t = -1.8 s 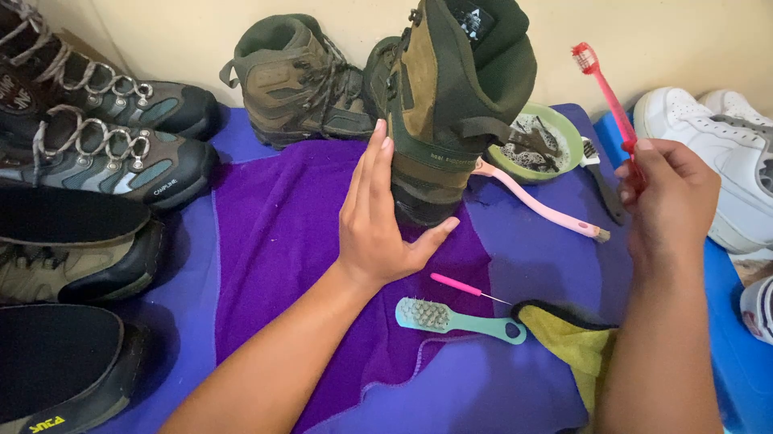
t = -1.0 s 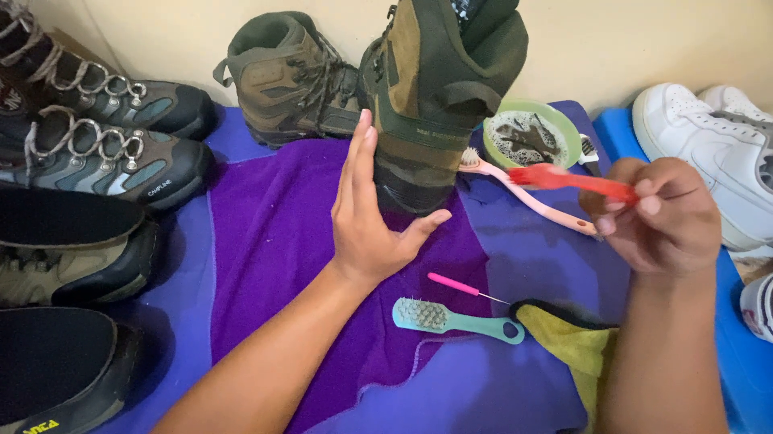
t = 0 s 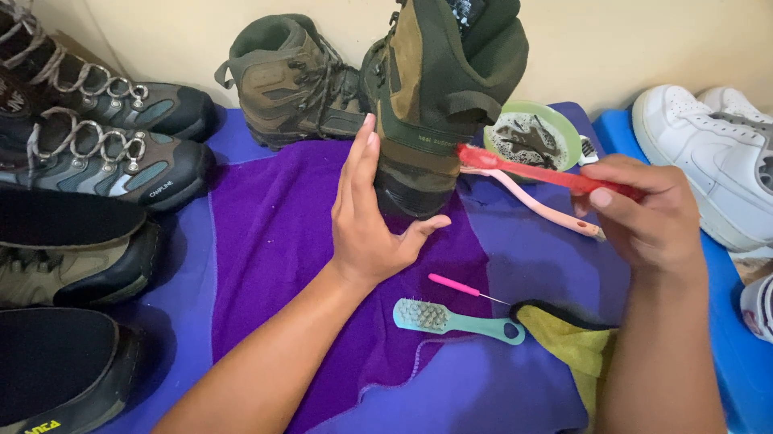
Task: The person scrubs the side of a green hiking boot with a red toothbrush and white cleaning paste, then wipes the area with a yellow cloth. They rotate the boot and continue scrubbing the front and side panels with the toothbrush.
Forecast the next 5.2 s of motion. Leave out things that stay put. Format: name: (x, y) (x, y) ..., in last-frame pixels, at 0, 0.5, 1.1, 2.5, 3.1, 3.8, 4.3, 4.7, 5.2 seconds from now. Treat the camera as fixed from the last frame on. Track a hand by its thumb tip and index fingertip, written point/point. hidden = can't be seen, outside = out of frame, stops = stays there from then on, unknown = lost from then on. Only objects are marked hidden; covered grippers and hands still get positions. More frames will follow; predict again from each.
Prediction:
red toothbrush: (551, 176) (559, 172) (521, 180) (520, 184) (537, 178) (538, 175) (520, 176) (521, 174) (543, 173)
left hand: (448, 219)/(375, 138) (454, 216)/(389, 149) (455, 219)/(392, 152) stops
right hand: (591, 197)/(584, 172) (603, 184)/(600, 165) (562, 190)/(561, 174) (564, 193)/(563, 177) (559, 179)/(548, 173) (558, 171)/(544, 172) (549, 172)/(536, 173) (557, 172)/(542, 172) (580, 170)/(570, 171)

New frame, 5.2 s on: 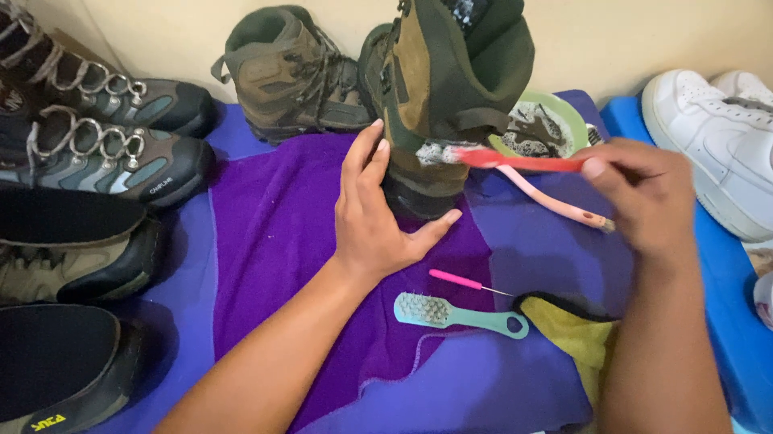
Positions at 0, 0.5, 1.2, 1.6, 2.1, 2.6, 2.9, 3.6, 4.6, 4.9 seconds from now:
red toothbrush: (546, 164) (546, 166) (521, 170) (506, 178) (539, 167) (545, 164) (519, 170) (534, 167) (541, 167) (518, 172)
right hand: (584, 160)/(573, 161) (582, 162)/(573, 163) (553, 170)/(544, 170) (543, 177)/(531, 178) (571, 164)/(563, 165) (570, 162)/(562, 162) (545, 169)/(536, 167) (563, 164)/(555, 166) (572, 160)/(568, 166) (548, 167)/(541, 175)

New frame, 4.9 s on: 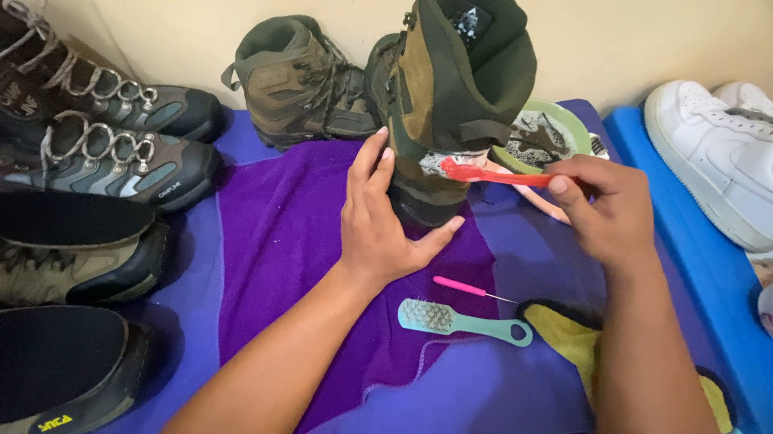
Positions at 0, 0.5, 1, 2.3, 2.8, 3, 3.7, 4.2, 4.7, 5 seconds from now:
red toothbrush: (522, 180) (536, 175) (545, 175) (551, 175) (549, 178) (527, 179) (546, 175) stops
right hand: (551, 176)/(544, 183) (563, 169)/(555, 172) (567, 169)/(556, 175) (575, 170)/(570, 177) (571, 174)/(566, 182) (555, 178)/(550, 185) (572, 170)/(563, 179) (574, 173)/(566, 181) (576, 173)/(571, 181) (587, 171)/(582, 180)

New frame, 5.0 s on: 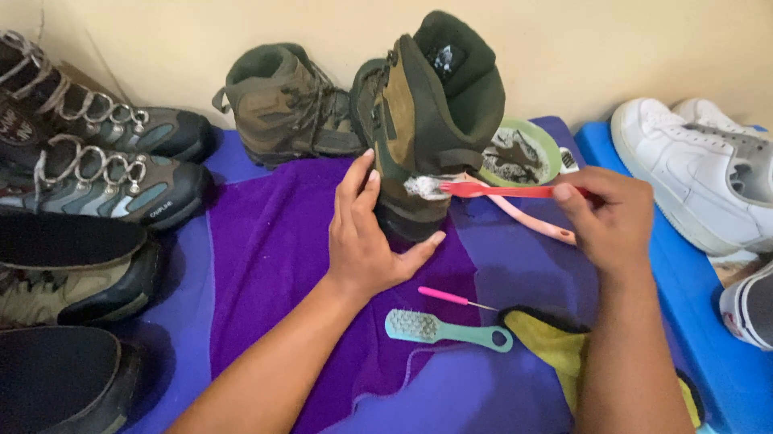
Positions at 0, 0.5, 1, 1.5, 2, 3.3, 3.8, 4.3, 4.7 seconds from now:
red toothbrush: (519, 192) (524, 189) (536, 227) (492, 256) (497, 264) (511, 267) stops
yellow and gray cloth: (560, 356) (560, 356) (560, 356) (560, 356) (560, 356) (626, 375) (583, 349) (520, 310) (457, 272)
right hand: (557, 184)/(554, 192) (557, 178)/(552, 195) (565, 235)/(540, 253) (526, 258)/(521, 264) (521, 258)/(516, 263) (635, 374)/(634, 346) unknown

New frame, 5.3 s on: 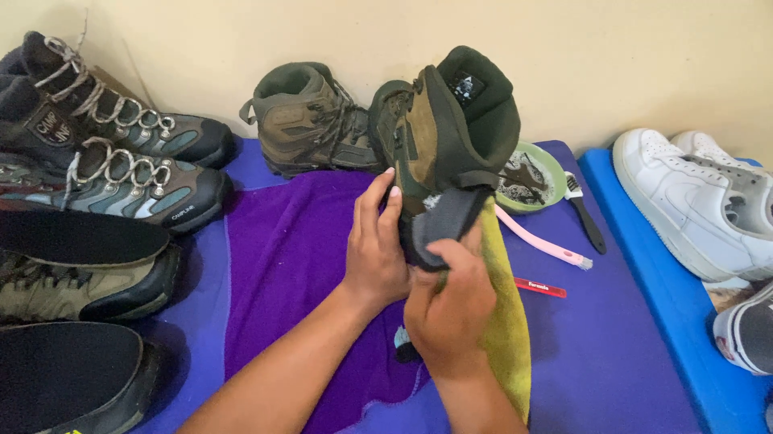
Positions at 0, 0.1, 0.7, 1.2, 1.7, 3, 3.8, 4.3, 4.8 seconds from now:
yellow and gray cloth: (483, 271) (485, 270) (483, 296) (483, 279) (487, 300) (486, 304) (485, 312) (486, 311) (461, 307)
left hand: (430, 243)/(397, 190) (412, 229)/(396, 191) (447, 245)/(399, 190) (417, 229)/(397, 197) (427, 236)/(402, 199) (412, 225)/(395, 194) (450, 244)/(402, 194) (428, 239)/(401, 195) (434, 240)/(402, 195)
right hand: (428, 264)/(435, 245) (421, 262)/(422, 245) (486, 287)/(498, 283) (425, 242)/(437, 212) (446, 256)/(436, 221) (419, 248)/(397, 220) (473, 234)/(499, 218) (440, 236)/(484, 222) (460, 250)/(493, 229)

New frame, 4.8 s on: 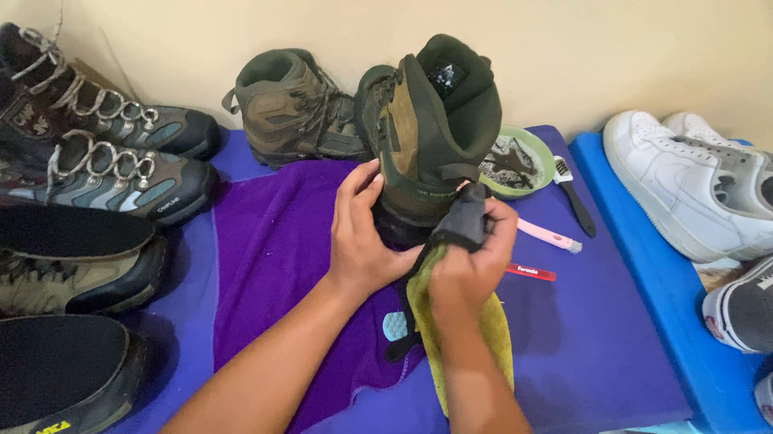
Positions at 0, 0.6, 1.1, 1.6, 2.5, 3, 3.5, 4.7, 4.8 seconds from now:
yellow and gray cloth: (447, 289) (454, 294) (451, 293) (447, 291) (475, 303) (471, 299) (462, 310) (555, 358) (555, 358)
left hand: (420, 224)/(384, 178) (412, 227)/(379, 178) (411, 229)/(378, 178) (434, 231)/(380, 179) (420, 231)/(380, 176) (389, 212)/(377, 174) (436, 232)/(386, 172) (441, 239)/(382, 172) (443, 239)/(381, 173)
right hand: (446, 233)/(478, 211) (435, 229)/(464, 209) (423, 228)/(457, 209) (456, 218)/(477, 199) (432, 239)/(456, 218) (391, 233)/(386, 210) (465, 231)/(462, 228) (516, 297)/(534, 256) (498, 239)/(539, 179)

